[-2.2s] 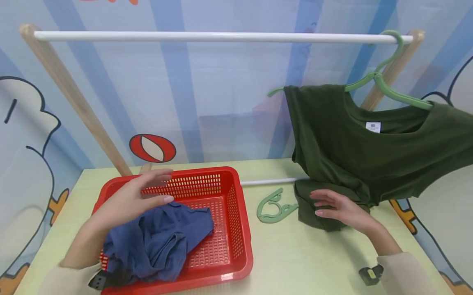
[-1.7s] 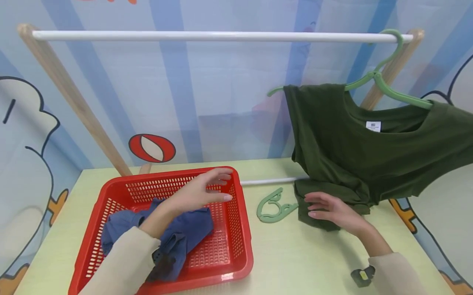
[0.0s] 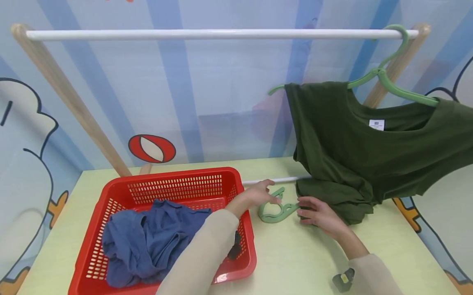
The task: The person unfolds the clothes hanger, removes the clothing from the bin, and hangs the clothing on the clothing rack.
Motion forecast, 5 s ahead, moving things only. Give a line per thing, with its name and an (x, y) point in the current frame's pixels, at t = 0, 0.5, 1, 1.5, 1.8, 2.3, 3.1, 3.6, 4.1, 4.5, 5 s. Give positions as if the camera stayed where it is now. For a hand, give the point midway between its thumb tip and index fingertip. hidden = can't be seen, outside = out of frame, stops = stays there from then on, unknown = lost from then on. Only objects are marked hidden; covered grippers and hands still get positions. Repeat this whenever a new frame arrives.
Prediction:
green folding clothes hanger: (275, 210) (275, 210) (274, 210) (276, 212) (280, 217) (284, 222) (283, 223) (288, 222) (297, 212) (299, 208) (299, 206)
left hand: (275, 188) (276, 187) (276, 188) (275, 191) (277, 194) (278, 197) (277, 198) (276, 200) (282, 191) (282, 188) (282, 187)
right hand: (293, 200) (294, 201) (294, 202) (294, 202) (294, 202) (293, 202) (290, 204) (292, 208) (299, 198) (302, 192) (302, 190)

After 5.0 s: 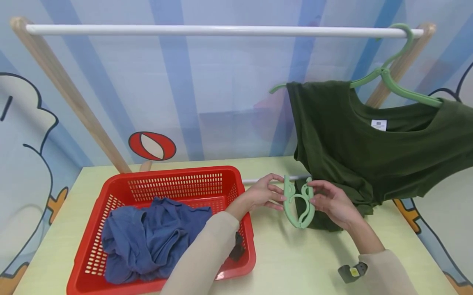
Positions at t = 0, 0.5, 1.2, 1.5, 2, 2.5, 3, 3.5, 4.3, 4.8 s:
green folding clothes hanger: (299, 206) (295, 196) (268, 192) (256, 200) (247, 204) (247, 202) (247, 203) (247, 206) (245, 205) (246, 185)
left hand: (282, 186) (277, 176) (252, 172) (241, 179) (231, 182) (233, 173) (234, 174) (236, 174) (233, 177) (208, 170)
right hand: (302, 189) (299, 178) (274, 172) (263, 177) (254, 178) (255, 171) (253, 171) (253, 172) (256, 173) (283, 160)

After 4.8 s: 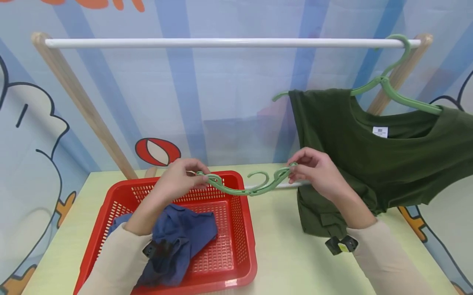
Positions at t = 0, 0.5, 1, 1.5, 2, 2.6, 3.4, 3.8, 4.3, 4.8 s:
green folding clothes hanger: (249, 190) (248, 179) (252, 175) (252, 178) (253, 179) (237, 172) (229, 169) (227, 161) (258, 176) (264, 185)
left hand: (211, 175) (201, 172) (204, 177) (212, 187) (213, 186) (201, 183) (202, 183) (196, 177) (216, 186) (223, 190)
right hand: (285, 165) (292, 175) (283, 188) (279, 185) (279, 185) (296, 173) (302, 166) (293, 175) (273, 176) (261, 186)

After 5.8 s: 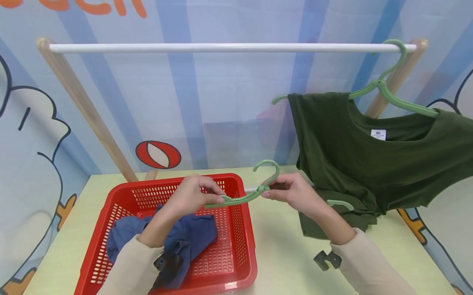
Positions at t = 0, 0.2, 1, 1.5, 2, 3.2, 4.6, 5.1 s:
green folding clothes hanger: (262, 188) (264, 187) (264, 185) (273, 176) (275, 176) (281, 169) (298, 181) (300, 175)
blue shirt: (170, 245) (170, 245) (170, 245) (170, 245) (170, 245) (170, 245) (158, 247) (159, 243)
left hand: (225, 194) (223, 187) (219, 189) (203, 175) (203, 172) (205, 179) (147, 224) (161, 197)
right hand: (260, 190) (261, 188) (261, 186) (269, 177) (270, 178) (275, 171) (291, 181) (292, 176)

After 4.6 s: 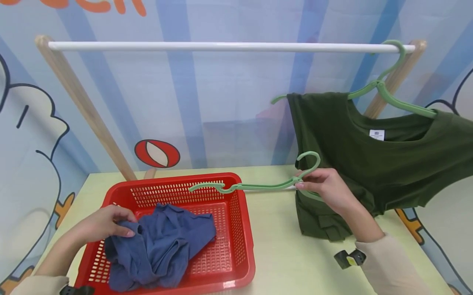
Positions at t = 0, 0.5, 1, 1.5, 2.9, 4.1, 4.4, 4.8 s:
green folding clothes hanger: (296, 180) (299, 175) (303, 169) (300, 172) (263, 175) (254, 177) (247, 176) (229, 163)
blue shirt: (157, 246) (158, 241) (172, 231) (174, 233) (202, 224) (199, 224) (199, 224) (192, 219)
left hand: (146, 223) (160, 196) (188, 181) (193, 184) (238, 178) (234, 186) (236, 184) (219, 172)
right hand: (289, 181) (291, 175) (296, 171) (292, 173) (259, 177) (252, 177) (247, 176) (250, 166)

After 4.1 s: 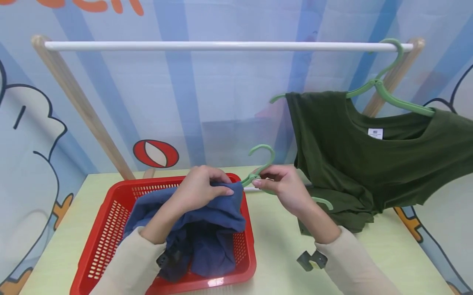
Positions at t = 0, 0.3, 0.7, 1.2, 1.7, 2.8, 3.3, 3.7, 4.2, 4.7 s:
green folding clothes hanger: (253, 177) (246, 176) (228, 162) (203, 148) (217, 152) (193, 145) (193, 149) (187, 158) (196, 169) (211, 169)
blue shirt: (198, 225) (198, 224) (191, 219) (182, 215) (187, 218) (187, 215) (189, 216) (196, 217) (204, 219) (205, 220)
left hand: (233, 186) (235, 183) (218, 172) (198, 161) (210, 166) (189, 162) (187, 165) (183, 175) (191, 182) (201, 179)
right hand: (251, 177) (246, 176) (249, 165) (240, 188) (227, 189) (270, 210) (282, 209) (303, 193) (314, 181) (297, 184)

